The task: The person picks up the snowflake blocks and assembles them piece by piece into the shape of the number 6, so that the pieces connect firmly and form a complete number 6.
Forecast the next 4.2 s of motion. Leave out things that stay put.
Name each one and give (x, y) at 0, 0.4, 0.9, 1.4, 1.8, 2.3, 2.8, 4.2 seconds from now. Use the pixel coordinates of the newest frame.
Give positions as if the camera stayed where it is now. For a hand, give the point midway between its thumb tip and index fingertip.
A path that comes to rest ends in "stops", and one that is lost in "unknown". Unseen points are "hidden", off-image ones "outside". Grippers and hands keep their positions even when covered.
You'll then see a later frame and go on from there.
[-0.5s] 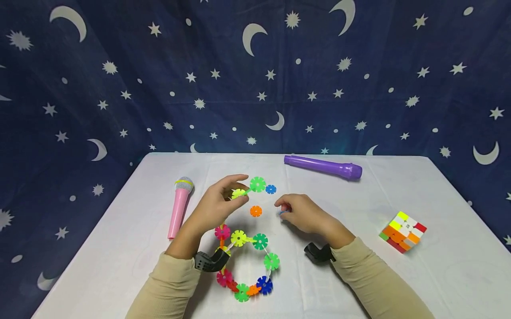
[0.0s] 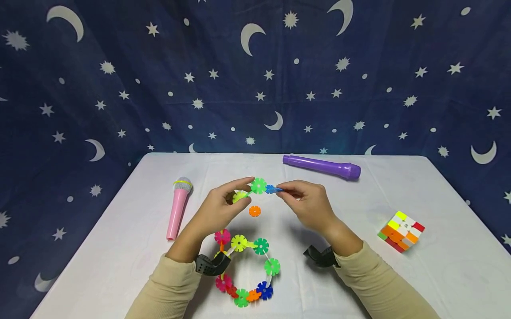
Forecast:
blue snowflake block: (278, 190) (278, 189) (277, 189) (273, 192) (263, 179) (265, 180) (264, 181) (270, 185)
orange snowflake block: (255, 211) (255, 211) (255, 211) (255, 211) (255, 211) (255, 212) (270, 222) (284, 188)
right hand: (279, 193) (281, 192) (281, 191) (278, 192) (267, 205) (262, 224) (268, 223) (286, 187)

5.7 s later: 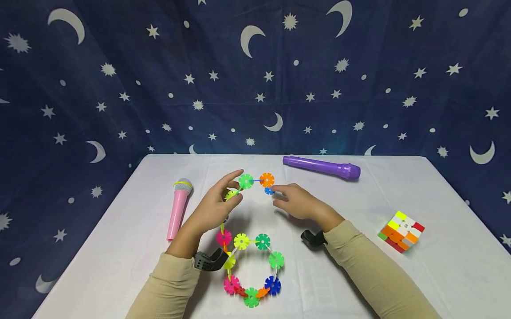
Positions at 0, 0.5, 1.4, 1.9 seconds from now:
blue snowflake block: (256, 181) (259, 182) (263, 185) (265, 188)
orange snowflake block: (267, 180) (270, 181) (274, 185) (276, 188)
blue snowflake block: (269, 191) (277, 205) (288, 193) (291, 189)
left hand: (244, 183) (248, 186) (252, 189) (254, 191)
right hand: (274, 196) (276, 210) (292, 201) (291, 193)

